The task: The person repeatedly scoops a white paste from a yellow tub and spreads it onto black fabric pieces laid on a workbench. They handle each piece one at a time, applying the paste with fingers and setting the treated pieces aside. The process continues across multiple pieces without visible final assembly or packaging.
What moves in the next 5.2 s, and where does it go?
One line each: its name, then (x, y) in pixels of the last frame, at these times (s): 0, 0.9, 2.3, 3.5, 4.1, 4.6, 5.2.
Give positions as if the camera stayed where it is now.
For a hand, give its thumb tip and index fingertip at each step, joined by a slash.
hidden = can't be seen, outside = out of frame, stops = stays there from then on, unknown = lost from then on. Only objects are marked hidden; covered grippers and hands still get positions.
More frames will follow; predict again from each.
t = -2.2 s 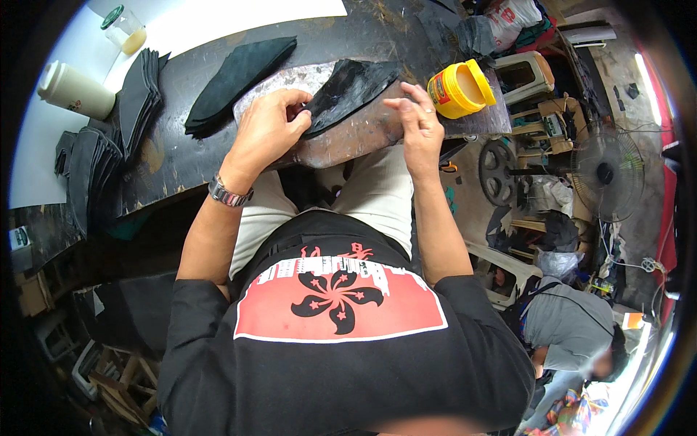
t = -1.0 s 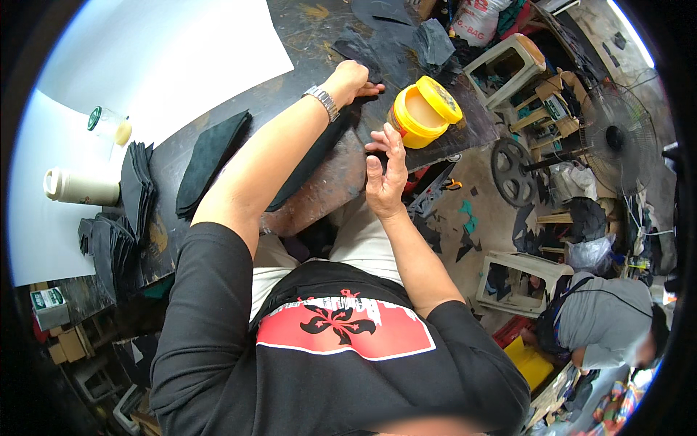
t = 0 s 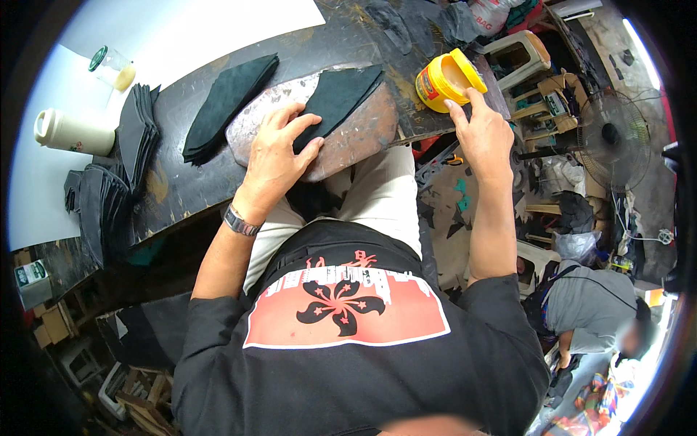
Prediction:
left hand: (316, 142)/(315, 118) (314, 143)/(312, 122) (305, 146)/(301, 127) (300, 153)/(296, 139) (281, 146)/(283, 134) (279, 127)/(292, 119) (302, 116)/(300, 99)
right hand: (447, 102)/(464, 103) (334, 125)/(358, 83) (340, 106)/(363, 66) (315, 152)/(305, 110) (304, 170)/(294, 120) (315, 172)/(304, 140) (319, 157)/(344, 99)

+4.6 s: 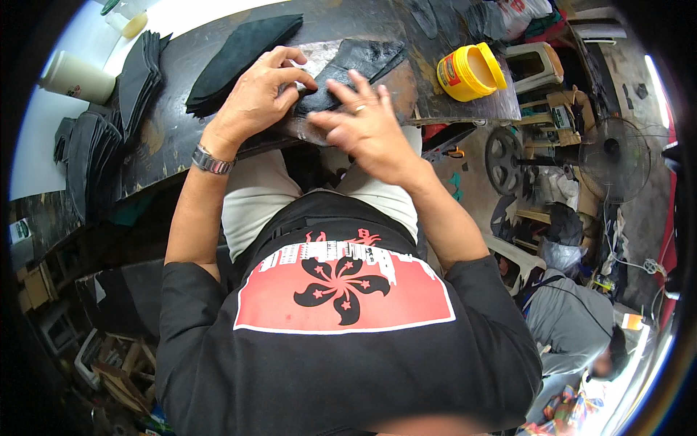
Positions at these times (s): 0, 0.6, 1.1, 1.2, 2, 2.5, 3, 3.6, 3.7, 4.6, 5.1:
black fabric piece: (348, 71) (348, 71) (357, 67) (357, 67) outside (385, 6) stops
left hand: (293, 88)/(307, 81) (319, 80)/(319, 64) (319, 74)/(320, 64) (321, 73)/(320, 64) outside (380, 11)/outside (384, 11)/outside (334, 107)/(336, 72) (333, 107)/(334, 81) (333, 111)/(337, 91) (314, 117)/(315, 100)
right hand: (327, 137)/(318, 104) (330, 124)/(364, 70) (313, 160)/(312, 111) (328, 149)/(319, 126) (411, 67)/(436, 49) (410, 69)/(440, 51) (417, 67)/(440, 49) (459, 68)/(470, 79) (467, 67)/(477, 81) (368, 75)/(402, 46) (371, 79)/(389, 44)

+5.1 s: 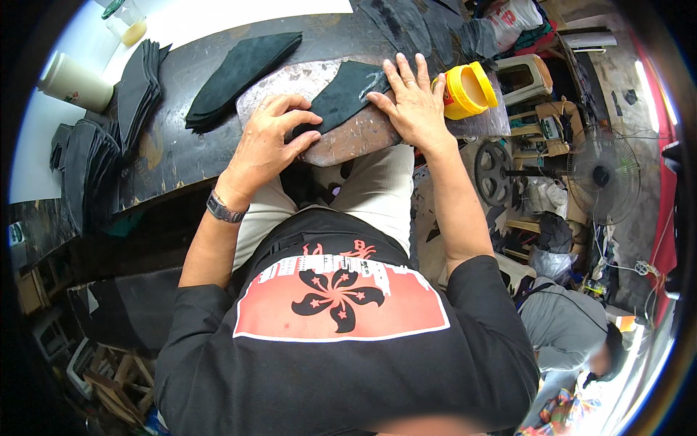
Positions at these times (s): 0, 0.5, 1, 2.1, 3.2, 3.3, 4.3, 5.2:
black fabric piece: (343, 94) (343, 94) (343, 94) (343, 94) (343, 94) (343, 94) (358, 94) (354, 26)
left hand: (311, 136)/(314, 119) (311, 135)/(308, 122) (313, 134)/(311, 122) (297, 137)/(299, 125) (315, 109)/(312, 90) (316, 111)/(314, 92) (333, 95)/(352, 75) (341, 24)/(335, 4)
right hand: (367, 98)/(385, 62) (339, 146)/(332, 104) (348, 105)/(371, 66) unknown

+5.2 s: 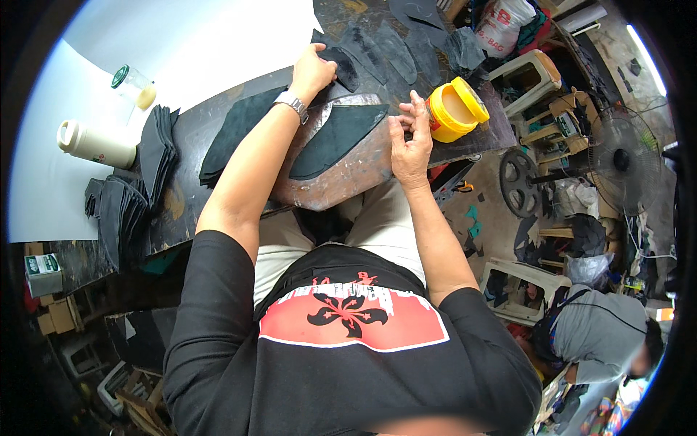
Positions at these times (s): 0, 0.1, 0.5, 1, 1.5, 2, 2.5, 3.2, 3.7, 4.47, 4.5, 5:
left hand: (330, 65)/(321, 46) (330, 67)/(321, 43) (335, 65)/(335, 38) (332, 163)/(330, 126) (331, 164)/(327, 133) (317, 173)/(315, 159) (318, 172)/(314, 157) (290, 170)/(296, 160) (279, 160)/(294, 152) (277, 168)/(295, 157) stops
right hand: (387, 120)/(412, 92) (388, 120)/(413, 93) (397, 116)/(416, 93) (392, 119)/(401, 98) (444, 108)/(460, 116) (426, 136)/(426, 132) (356, 138)/(384, 102) (349, 166)/(348, 122) (302, 217)/(295, 172) (346, 147)/(370, 99) (344, 149)/(367, 99) (336, 156)/(329, 113)

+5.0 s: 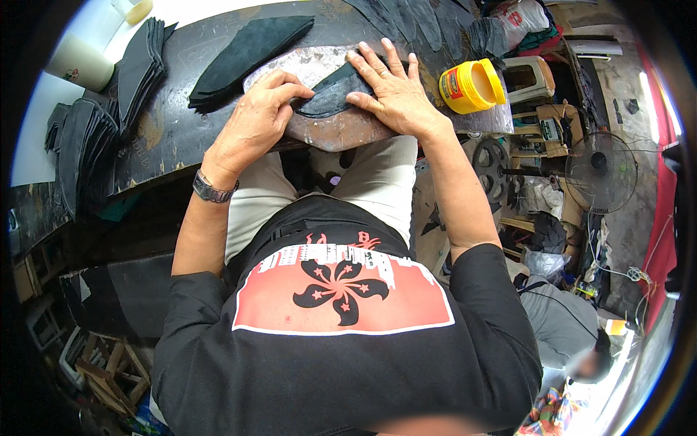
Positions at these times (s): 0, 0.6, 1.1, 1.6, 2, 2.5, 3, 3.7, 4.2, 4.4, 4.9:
black fabric piece: (345, 86) (345, 86) (345, 86) (345, 86) (345, 86) (363, 76) (363, 18) (322, 6) (346, 14) (333, 5) (336, 12)
left hand: (283, 103)/(306, 93) (266, 96)/(286, 79) (255, 91)/(267, 71) (328, 87)/(323, 66) (329, 88)/(325, 69) (333, 83)/(345, 56) (347, 9)/outside (318, 6)/outside (352, 12)/outside (331, 1)/outside (348, 9)/outside
right hand: (347, 100)/(348, 56) (308, 146)/(305, 88) (367, 109)/(342, 97) (349, 94)/(372, 57) (339, 99)/(345, 57) (373, 87)/(400, 61) (399, 88)/(433, 63) stops

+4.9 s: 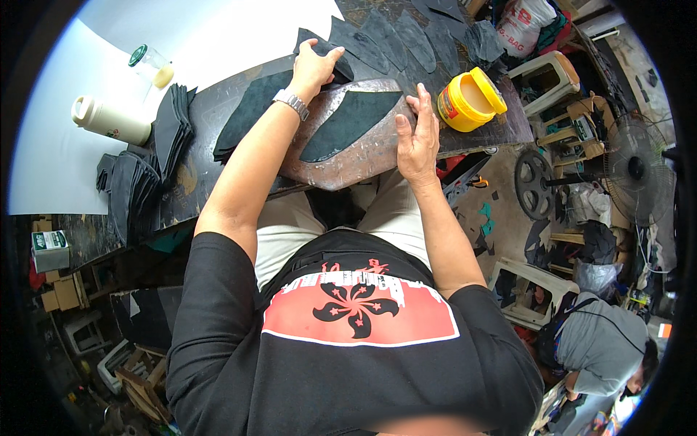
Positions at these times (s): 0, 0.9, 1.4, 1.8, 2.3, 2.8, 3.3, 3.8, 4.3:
black fabric piece: (328, 58) (305, 61) stops
stack of black fabric pieces: (244, 111) (253, 106) (269, 110) (274, 135) (305, 109) (345, 121) (342, 126) (345, 126) (355, 119)
left hand: (342, 51)/(308, 41) (265, 111)/(239, 99) (278, 129)/(267, 102) (274, 155)/(262, 117) (293, 129)/(284, 96) (333, 151)/(320, 118) (323, 158)/(321, 125) (337, 171)/(325, 129) (342, 153)/(345, 122)
right hand: (396, 116)/(421, 86) (399, 114)/(425, 86) (360, 123)/(396, 68) (320, 124)/(310, 70) (359, 80)/(334, 20) (373, 95)/(352, 55) (373, 96)/(366, 68) (361, 97)/(367, 60) (457, 103)/(475, 111)

